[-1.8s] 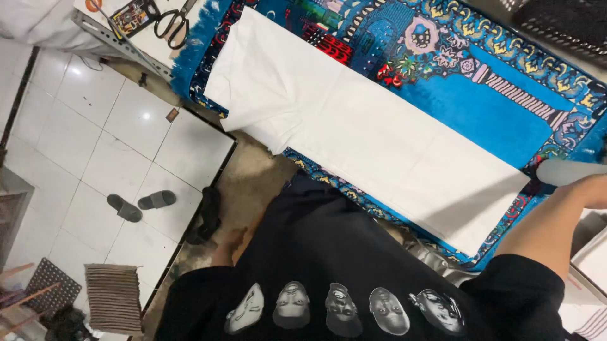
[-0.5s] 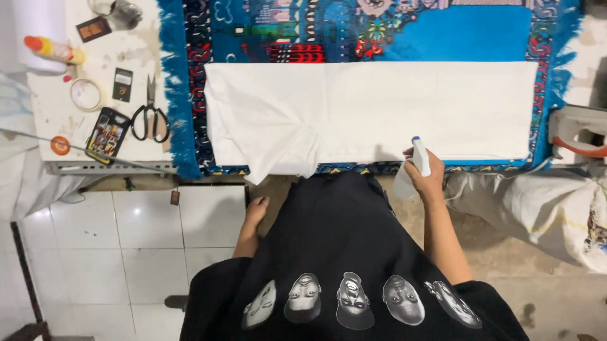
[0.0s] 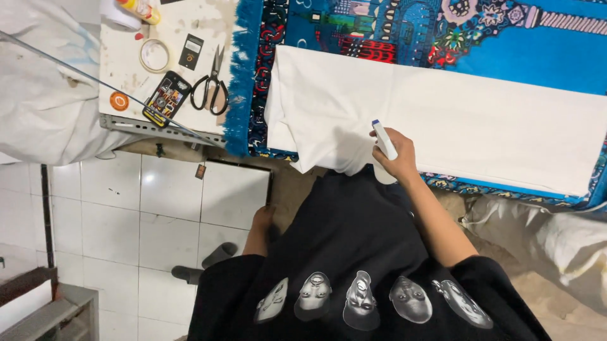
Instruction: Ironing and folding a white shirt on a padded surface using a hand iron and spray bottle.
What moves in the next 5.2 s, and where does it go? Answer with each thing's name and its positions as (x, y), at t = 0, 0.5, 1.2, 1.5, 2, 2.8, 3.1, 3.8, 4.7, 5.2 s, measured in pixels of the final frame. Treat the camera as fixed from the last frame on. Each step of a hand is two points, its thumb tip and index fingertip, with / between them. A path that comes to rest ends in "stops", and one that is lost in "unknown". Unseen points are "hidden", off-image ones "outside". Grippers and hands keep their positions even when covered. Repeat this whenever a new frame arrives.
white spray bottle: (384, 156) (389, 168) (532, 204) (541, 201) (604, 132) outside stops
orange and white iron: outside outside outside outside outside outside outside (564, 180) (517, 157) (528, 114)
left hand: (278, 202)/(274, 207) (286, 190)/(280, 190) (321, 182)/(312, 183) (349, 178)/(338, 178) (375, 186)/(362, 186) (384, 199)/(378, 203) (370, 189)/(350, 180) (428, 175)/(438, 153) (414, 181)/(427, 158) (413, 180)/(428, 158)
right hand: (376, 148)/(372, 138) (378, 160)/(378, 149) (542, 189)/(551, 185) (555, 187)/(562, 183) outside outside outside (586, 180)/(595, 173) (525, 157)/(536, 147) (538, 107)/(551, 100)

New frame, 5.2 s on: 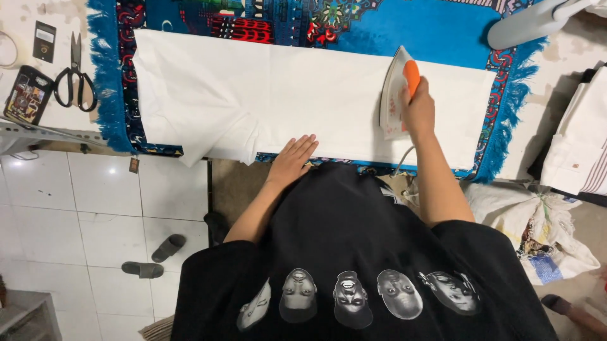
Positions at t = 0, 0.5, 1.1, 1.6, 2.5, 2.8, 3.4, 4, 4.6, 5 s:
orange and white iron: (400, 93) (395, 149) (423, 106) (469, 105) (488, 111) (501, 123) (482, 101) (419, 100) (350, 97) (299, 90)
left hand: (310, 165)/(319, 143) (320, 152)/(326, 138) (340, 153)/(351, 137) (340, 154)/(352, 139) (340, 154)/(351, 137) (341, 154)/(349, 134) (339, 154)/(348, 135) (340, 154)/(348, 135) (328, 150)/(324, 126) (261, 139)/(249, 116)
right hand: (401, 86)/(417, 77) (395, 150)/(410, 138) (426, 98)/(442, 92) (478, 94)/(490, 94) (499, 107)/(512, 103) (513, 116)/(525, 114) (492, 94)/(505, 92) (425, 95)/(430, 88) (348, 100)/(356, 90) (296, 95)/(304, 84)

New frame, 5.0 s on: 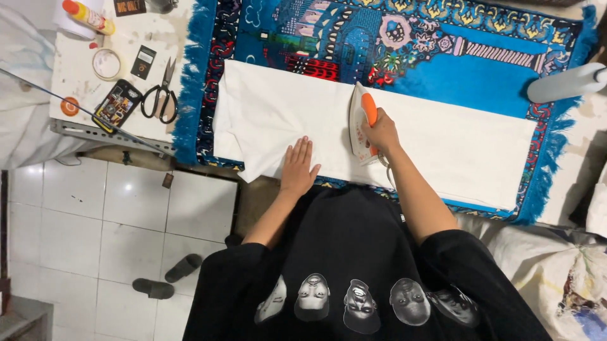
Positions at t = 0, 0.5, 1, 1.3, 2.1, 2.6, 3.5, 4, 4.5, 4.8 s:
orange and white iron: (364, 123) (350, 115) (436, 147) (379, 154) (470, 174) (517, 167) (507, 134) (442, 136) (513, 147) (467, 136)
left hand: (321, 163)/(311, 142) (318, 169)/(310, 144) (318, 172)/(310, 144) (321, 177)/(331, 157) (323, 177)/(334, 163) (324, 177)/(333, 164) (321, 183)/(330, 160) (323, 187)/(329, 161) (323, 185)/(329, 161) (316, 166)/(316, 150)
right hand: (363, 127)/(369, 118) (352, 119)/(362, 112) (440, 142)/(447, 146) (380, 157)/(388, 152) (471, 176)/(482, 179) (524, 166)/(531, 168) (513, 130)/(520, 123) (445, 136)/(451, 137) (521, 138)/(531, 142) (474, 144)/(477, 138)

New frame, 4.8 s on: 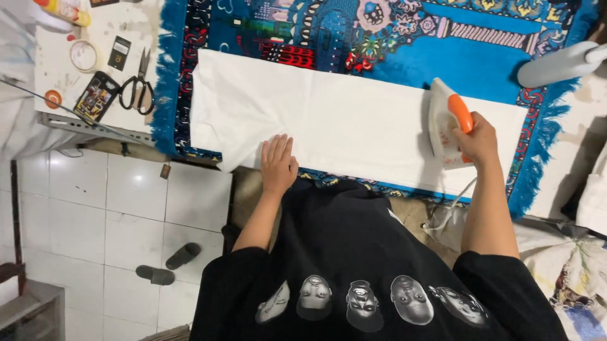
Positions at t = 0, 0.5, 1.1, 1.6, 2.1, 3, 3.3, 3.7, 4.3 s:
orange and white iron: (450, 123) (317, 100) (235, 65) (284, 73) (232, 62) (323, 108) (327, 122) (390, 145) (278, 128)
left hand: (292, 156)/(291, 139) (232, 118)/(217, 109) (218, 86)/(218, 89) (218, 87)/(218, 90) (219, 86)/(219, 89) (212, 86)/(214, 90) (212, 86)/(213, 90) (210, 84)/(211, 89) (212, 120)/(196, 109)
right hand: (456, 131)/(460, 125) (323, 108)/(329, 96) (245, 75)/(247, 61) (293, 82)/(302, 74) (243, 71)/(246, 61) (328, 123)/(337, 115) (336, 139)/(345, 133) (399, 150)/(403, 151) (283, 141)/(292, 133)

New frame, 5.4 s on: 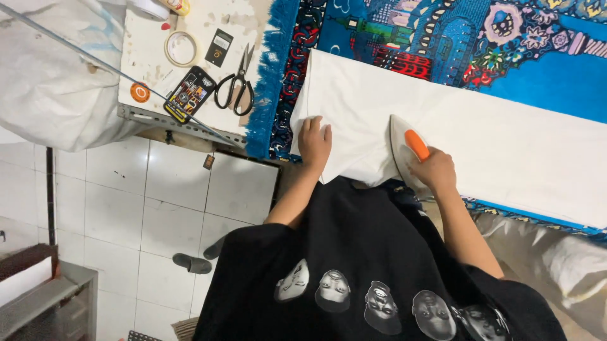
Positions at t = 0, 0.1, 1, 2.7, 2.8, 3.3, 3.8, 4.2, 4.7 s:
orange and white iron: (412, 153) (422, 163) (529, 245) outside stops
left hand: (328, 125)/(321, 118) (332, 119)/(325, 113) (289, 142)/(291, 138) (347, 182)/(343, 179) (336, 173)/(334, 172) (341, 185)/(342, 187) (332, 199)/(341, 199) (332, 211)/(332, 203) (405, 150)/(415, 150)
right hand: (413, 164)/(420, 157) (425, 176)/(431, 170) (532, 244)/(531, 255) (579, 226)/(577, 225) (537, 205)/(535, 202) (499, 191)/(497, 189) (500, 191)/(497, 189) (483, 191)/(484, 185) (439, 202)/(458, 162)

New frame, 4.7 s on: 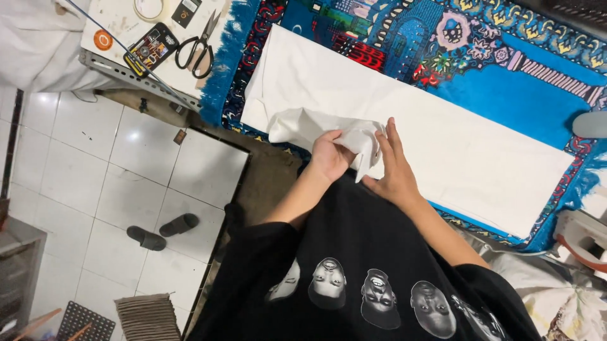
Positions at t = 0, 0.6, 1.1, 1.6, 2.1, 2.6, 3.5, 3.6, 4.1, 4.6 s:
left hand: (343, 127)/(354, 129) (271, 123)/(288, 102) (278, 78)/(282, 81) (302, 79)/(289, 65) (341, 149)/(346, 143) (341, 156)/(345, 131) (361, 151)/(359, 128) (363, 146)/(360, 119) (356, 158)/(348, 140) (337, 148)/(340, 128)
right hand: (360, 173)/(375, 131) (473, 159)/(477, 155) (541, 178)/(533, 185) (486, 187)/(480, 183) (522, 141)/(523, 138) (510, 158)/(507, 158) (514, 172)/(511, 172) (516, 171)/(514, 171) (429, 124)/(421, 108) (299, 79)/(294, 74)

